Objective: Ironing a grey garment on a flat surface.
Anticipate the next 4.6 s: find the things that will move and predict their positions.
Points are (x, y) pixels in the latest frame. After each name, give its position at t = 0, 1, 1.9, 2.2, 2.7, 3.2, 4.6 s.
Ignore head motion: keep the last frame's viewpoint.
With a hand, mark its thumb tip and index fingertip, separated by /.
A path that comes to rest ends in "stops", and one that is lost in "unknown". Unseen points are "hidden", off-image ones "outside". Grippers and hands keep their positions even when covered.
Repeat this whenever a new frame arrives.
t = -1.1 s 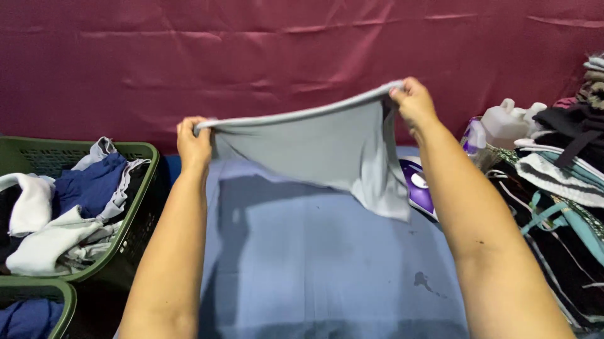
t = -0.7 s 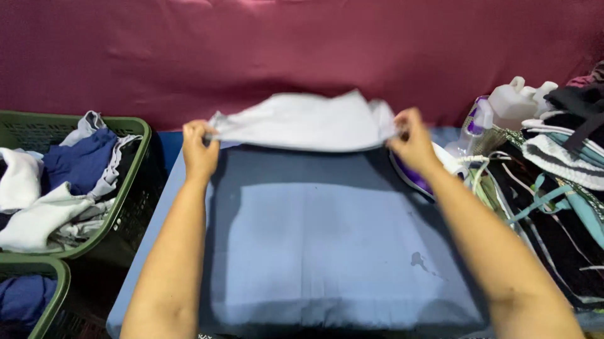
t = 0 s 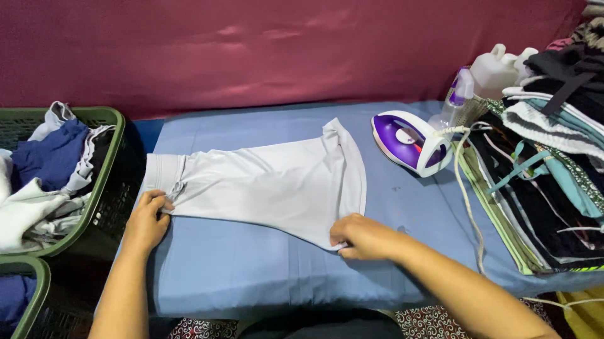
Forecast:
light grey shorts: (269, 188) (276, 196) (276, 199) (280, 197) (290, 200) (285, 193) (264, 171)
purple and white iron: (411, 142) (411, 142) (411, 142) (411, 142) (411, 142) (411, 142) (244, 190)
left hand: (166, 214)/(170, 208) (347, 266)/(347, 258) (363, 252)/(360, 243) (371, 253)/(368, 246) (305, 181)/(306, 173) (220, 161)/(224, 148) (164, 183)/(155, 183)
right hand: (344, 249)/(337, 241) (366, 140)/(371, 138) (367, 157)/(380, 154) (405, 154)/(406, 158) (378, 170)/(381, 159) (362, 148)/(353, 136) (250, 191)/(267, 171)

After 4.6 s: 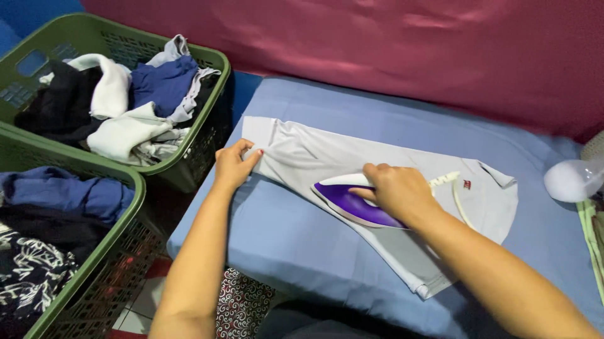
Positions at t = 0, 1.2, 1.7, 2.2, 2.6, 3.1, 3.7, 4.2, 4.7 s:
light grey shorts: (387, 184) (375, 186) (378, 190) stops
purple and white iron: (366, 201) (289, 170) (305, 170) (284, 142) (287, 143) (352, 181) (374, 209) (437, 263) (448, 235)
left hand: (261, 153)/(252, 149) (252, 150)/(247, 150) (253, 157)/(254, 145) (255, 151)/(249, 139) (257, 150)/(249, 137) (257, 150)/(249, 138) (304, 162)/(292, 141) (305, 164)/(292, 142) (364, 192)/(356, 163)
right hand: (352, 193)/(374, 178) (294, 159)/(311, 144) (310, 160)/(326, 143) (291, 132)/(310, 122) (297, 135)/(313, 123) (346, 160)/(370, 147) (360, 188)/(379, 174) (409, 238)/(429, 223) (403, 192)/(426, 183)

